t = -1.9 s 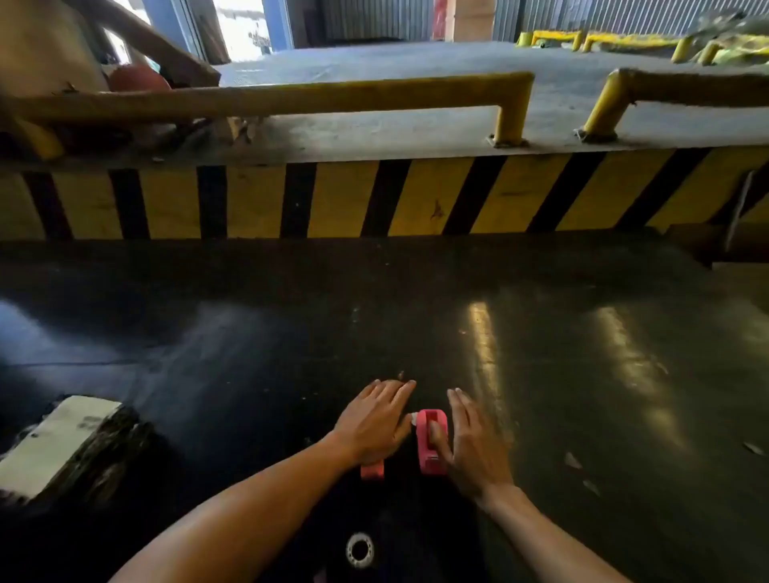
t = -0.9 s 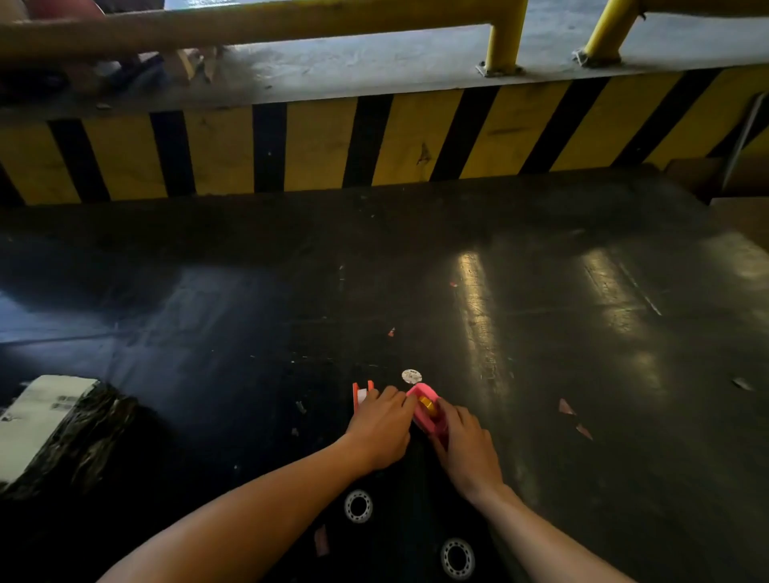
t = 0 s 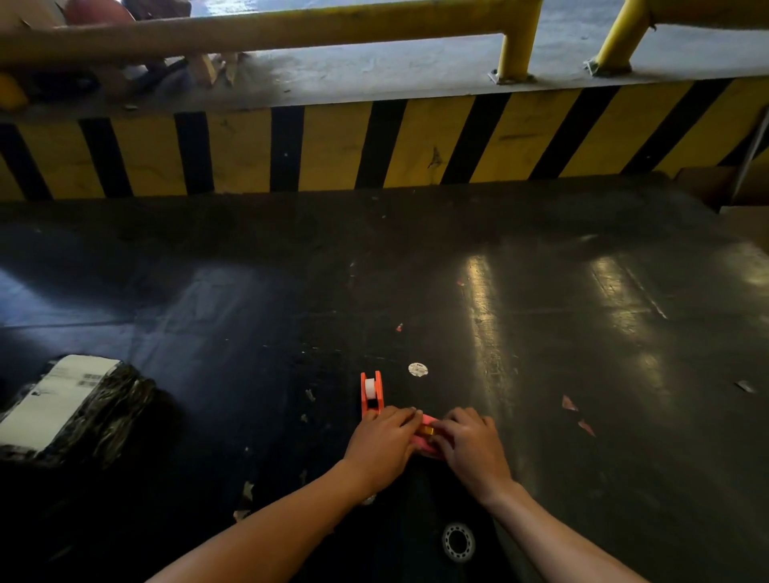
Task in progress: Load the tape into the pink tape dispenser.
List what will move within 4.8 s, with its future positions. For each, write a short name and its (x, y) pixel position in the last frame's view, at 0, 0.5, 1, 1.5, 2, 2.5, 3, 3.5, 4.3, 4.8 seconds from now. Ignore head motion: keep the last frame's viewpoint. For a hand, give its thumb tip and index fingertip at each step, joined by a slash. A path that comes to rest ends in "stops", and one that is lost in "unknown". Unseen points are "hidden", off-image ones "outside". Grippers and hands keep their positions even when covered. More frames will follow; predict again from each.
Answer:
pink tape dispenser: (427, 438) (430, 445) (418, 499) stops
yellow tape roll: (428, 430) (442, 423) (438, 437) (487, 499) stops
clear tape roll: (458, 542) (458, 542) (458, 542) (458, 542) (455, 537) (425, 455) (422, 426) (416, 426) (414, 434) (418, 452)
small clear plastic spool: hidden hidden (431, 439) (408, 459) (401, 460) (402, 435) (406, 431) (408, 428) (411, 437) (418, 454)
left hand: (421, 440)/(423, 407) (419, 436)/(418, 399) (440, 450)/(441, 434) (412, 466)/(409, 451) (403, 465)/(403, 448) (405, 436)/(402, 423) (409, 440)/(408, 418) (406, 437)/(407, 413) (409, 437)/(404, 420) (415, 449)/(410, 433)
right hand: (432, 434)/(429, 424) (441, 429)/(443, 423) (446, 439)/(439, 441) (486, 512)/(490, 507) (458, 552)/(443, 495) (433, 464)/(422, 444) (425, 436)/(423, 408) (424, 436)/(419, 409) (431, 438)/(422, 415) (422, 448)/(419, 433)

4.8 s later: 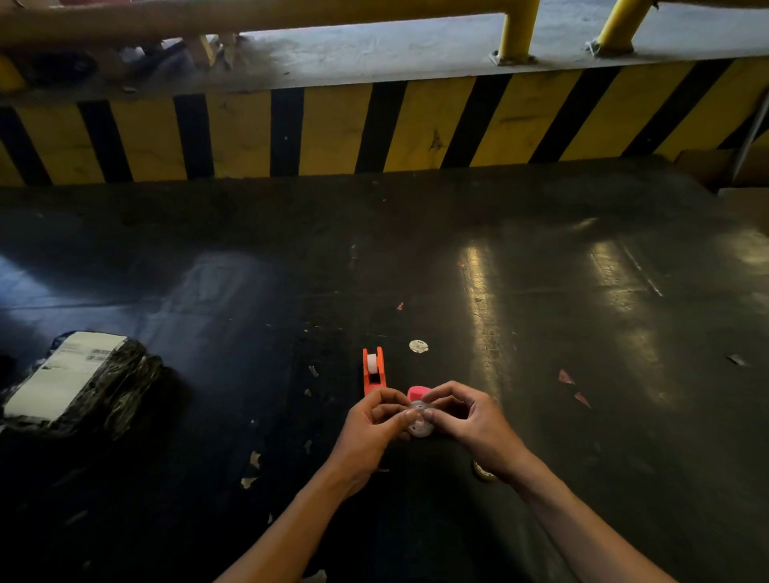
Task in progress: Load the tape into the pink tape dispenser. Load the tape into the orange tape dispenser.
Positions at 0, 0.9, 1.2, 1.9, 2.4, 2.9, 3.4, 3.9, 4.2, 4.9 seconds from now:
pink tape dispenser: (419, 394) (426, 398) (427, 396) (425, 405) (439, 406) (438, 408) (434, 408) (423, 360) (431, 347) (437, 359)
clear tape roll: (419, 420) (426, 399) (426, 400) (426, 403) (434, 404) (433, 403) (430, 403) (433, 385) (434, 374) (437, 352)
left hand: (416, 415)/(412, 401) (420, 407)/(429, 382) (417, 409)/(423, 379) (421, 403)/(430, 386) (422, 404)/(427, 385) (419, 403)/(423, 383) (395, 396)/(411, 370) (384, 396)/(364, 350) (385, 399)/(364, 350) (375, 393)/(380, 369)
right hand: (423, 414)/(420, 400) (429, 407)/(427, 396) (432, 409)/(429, 405) (440, 403)/(433, 400) (489, 412)/(475, 404) (465, 453)/(465, 408) (456, 433)/(453, 376) (418, 372)/(425, 340) (424, 366)/(429, 334) (387, 375)/(385, 367)

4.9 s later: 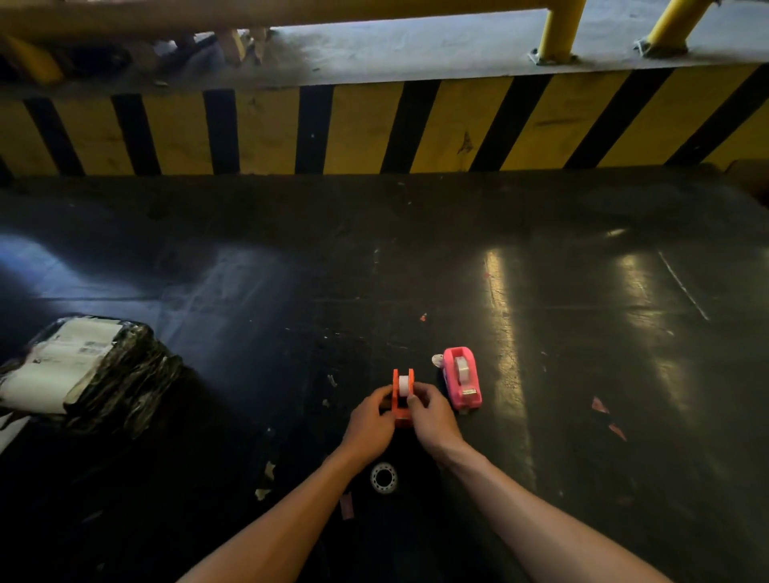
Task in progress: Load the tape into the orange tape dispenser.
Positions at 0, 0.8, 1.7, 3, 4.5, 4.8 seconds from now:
orange tape dispenser: (402, 397) (420, 428) (435, 437) (448, 444) (412, 461) (417, 467)
orange dispenser side cover: (395, 396) (411, 428) (378, 413) (370, 414) stops
clear tape roll: (383, 477) (383, 477) (383, 477) (385, 477) (406, 440) (411, 444)
white tape roll: (404, 386) (419, 414) (426, 420) (331, 436) stops
left hand: (395, 410)/(401, 385) (414, 421)/(408, 410) (394, 406)/(387, 394) (391, 495)/(402, 446) (405, 435)/(402, 427) (391, 423)/(391, 418)
right hand: (408, 393)/(406, 383) (427, 417)/(425, 398) (436, 421)/(433, 405) (452, 433)/(448, 417) (411, 451)/(407, 435) (422, 456)/(416, 440)

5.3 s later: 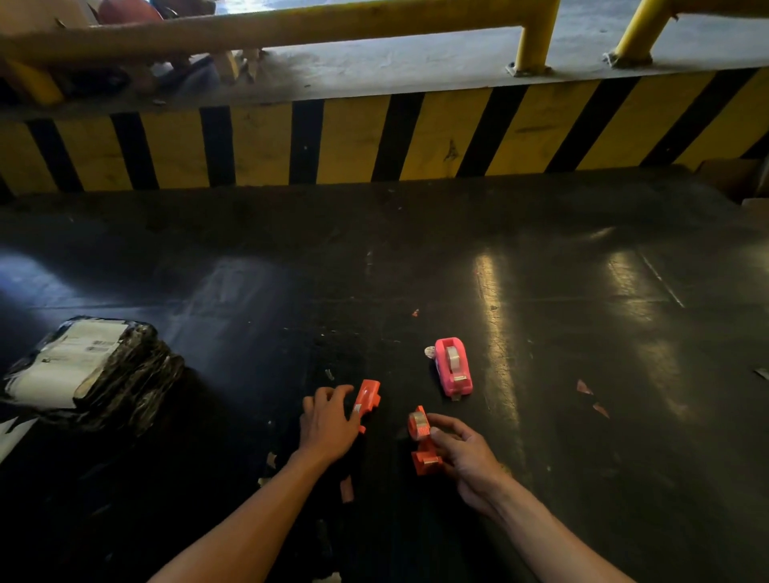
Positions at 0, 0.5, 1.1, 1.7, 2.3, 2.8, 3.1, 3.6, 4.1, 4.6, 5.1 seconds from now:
orange tape dispenser: (423, 441) (421, 442) (423, 432) (417, 436) (411, 432) (406, 440) (401, 458) (393, 461) (407, 455) stops
orange dispenser side cover: (367, 400) (377, 400) (405, 429) (402, 435) (400, 433) (395, 445) (392, 465) (385, 466) (402, 464) stops
clear tape roll: (418, 424) (416, 425) (422, 414) (415, 419) (410, 417) (401, 430) (393, 452) stops
left hand: (361, 410)/(351, 384) (386, 407)/(372, 393) (413, 419)/(406, 398) (407, 423)/(405, 407) (408, 420)/(401, 403) (396, 457)/(387, 402) (398, 466)/(400, 433) (401, 462)/(400, 429) (397, 466)/(397, 425) (396, 468)/(396, 426) (366, 468)/(384, 414)
right hand: (429, 433)/(423, 418) (427, 433)/(421, 418) (430, 425)/(424, 404) (423, 427)/(417, 408) (419, 421)/(410, 403) (412, 463)/(409, 422) (406, 474)/(403, 433) (398, 437)/(398, 412) (453, 445)/(444, 437) (437, 451)/(439, 433) (435, 431)/(433, 405)

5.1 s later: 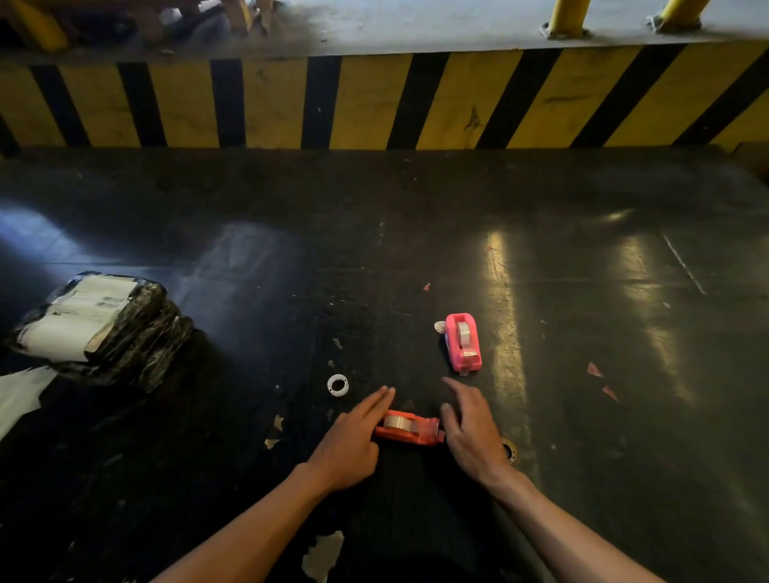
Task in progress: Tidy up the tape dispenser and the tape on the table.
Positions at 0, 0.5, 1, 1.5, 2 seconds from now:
orange tape dispenser: (408, 428) (398, 394) (409, 331) (412, 343) (412, 343)
orange dispenser side cover: (404, 435) (391, 399) (405, 331) (405, 343) (405, 343)
clear tape roll: (400, 423) (405, 390) (409, 360) (413, 333) (413, 333)
left hand: (372, 436)/(392, 385) (351, 395)/(338, 362) (345, 392)/(340, 366) (346, 394)/(339, 370) (349, 407)/(341, 383)
right hand: (443, 404)/(442, 378) (398, 415)/(388, 376) (398, 340)/(410, 313) (426, 387)/(436, 360) (477, 454)/(468, 427)

